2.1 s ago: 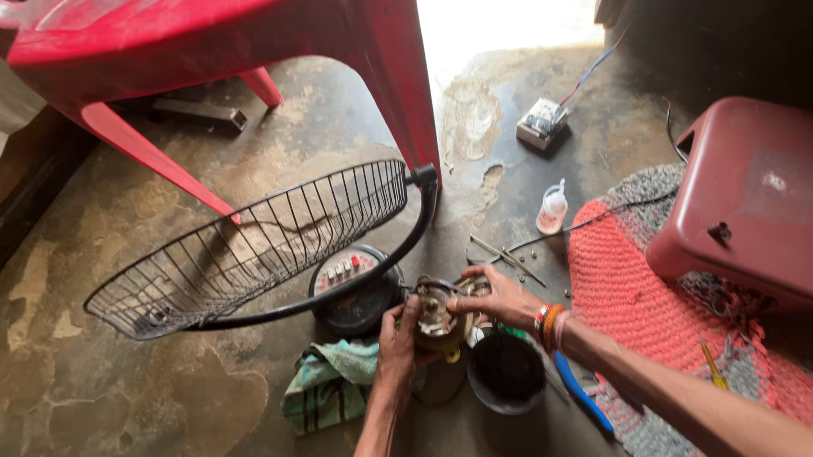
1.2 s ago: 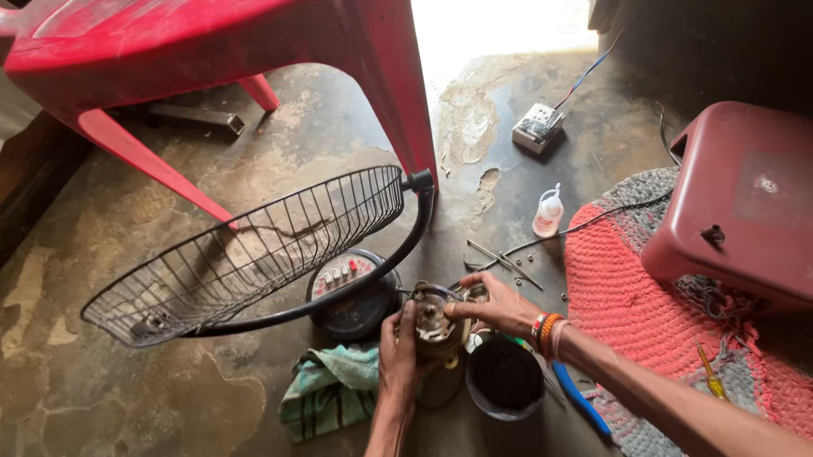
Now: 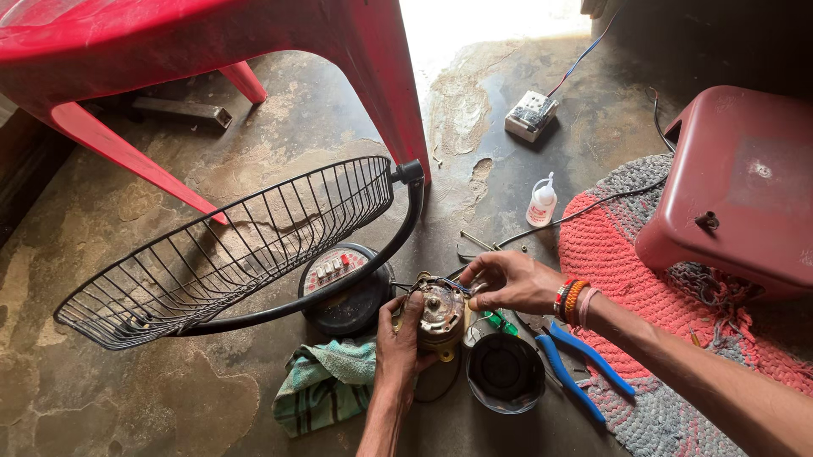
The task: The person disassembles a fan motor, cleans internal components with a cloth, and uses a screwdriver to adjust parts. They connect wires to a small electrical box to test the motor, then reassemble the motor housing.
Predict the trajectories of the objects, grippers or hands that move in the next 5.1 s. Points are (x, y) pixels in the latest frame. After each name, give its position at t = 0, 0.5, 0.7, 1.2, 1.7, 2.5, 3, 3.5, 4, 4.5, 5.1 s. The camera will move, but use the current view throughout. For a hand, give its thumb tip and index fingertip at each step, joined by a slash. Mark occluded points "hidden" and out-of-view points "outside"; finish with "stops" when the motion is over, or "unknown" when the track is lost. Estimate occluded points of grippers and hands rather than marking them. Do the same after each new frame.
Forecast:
round metal fan motor: (440, 314) (439, 313) (441, 310) (433, 315) (437, 316) (441, 300) (441, 298) (456, 296) (474, 293) stops
black power cord: (597, 202) (597, 202) (597, 202) (597, 202) (597, 202) (597, 202) (597, 202) (597, 202) (610, 174) (643, 162) (634, 140)
left hand: (414, 299)/(407, 300) (417, 295)/(406, 297) (418, 294)/(408, 295) (408, 297)/(411, 292) (408, 295)/(408, 290) (407, 284)/(393, 290) (417, 291)/(402, 295) (489, 242)/(476, 225) (528, 128)/(522, 117) (507, 127)/(501, 136) (519, 90)/(516, 91)
right hand: (471, 301)/(463, 281) (480, 284)/(469, 260) (466, 314)/(455, 267) (441, 290)/(428, 275) (441, 287)/(427, 276) (460, 286)/(462, 287) (459, 285)/(464, 282) (555, 213)/(556, 206) (643, 126)/(653, 117) (623, 126)/(623, 122) (548, 111)/(551, 116)

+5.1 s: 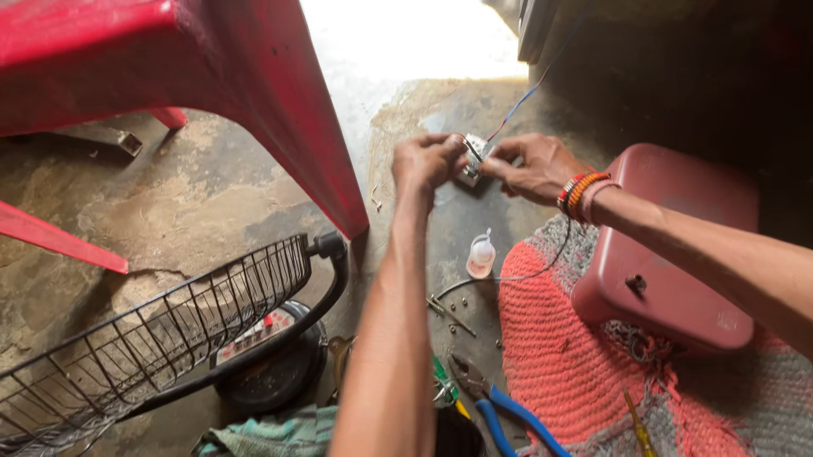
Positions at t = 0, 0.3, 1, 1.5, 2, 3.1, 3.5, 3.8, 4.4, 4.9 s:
black power cord: (554, 261) (520, 319) (597, 343) (600, 332) (595, 312) (512, 190) (507, 187) (510, 193) (526, 200) (522, 196)
left hand: (457, 137)/(455, 137) (440, 143)/(447, 163) (454, 145)/(445, 146) (456, 135)/(446, 137) (441, 137)/(436, 139) (442, 154)/(441, 147) (445, 150)/(444, 142) (446, 152)/(444, 142) stops
right hand: (484, 165)/(488, 168) (458, 159)/(459, 163) (472, 158)/(472, 161) (477, 167)/(476, 166) (486, 163)/(488, 160) (497, 128)/(491, 128) (488, 124)/(487, 124) (489, 124)/(487, 123) (494, 135)/(491, 131) (494, 131)/(490, 130)

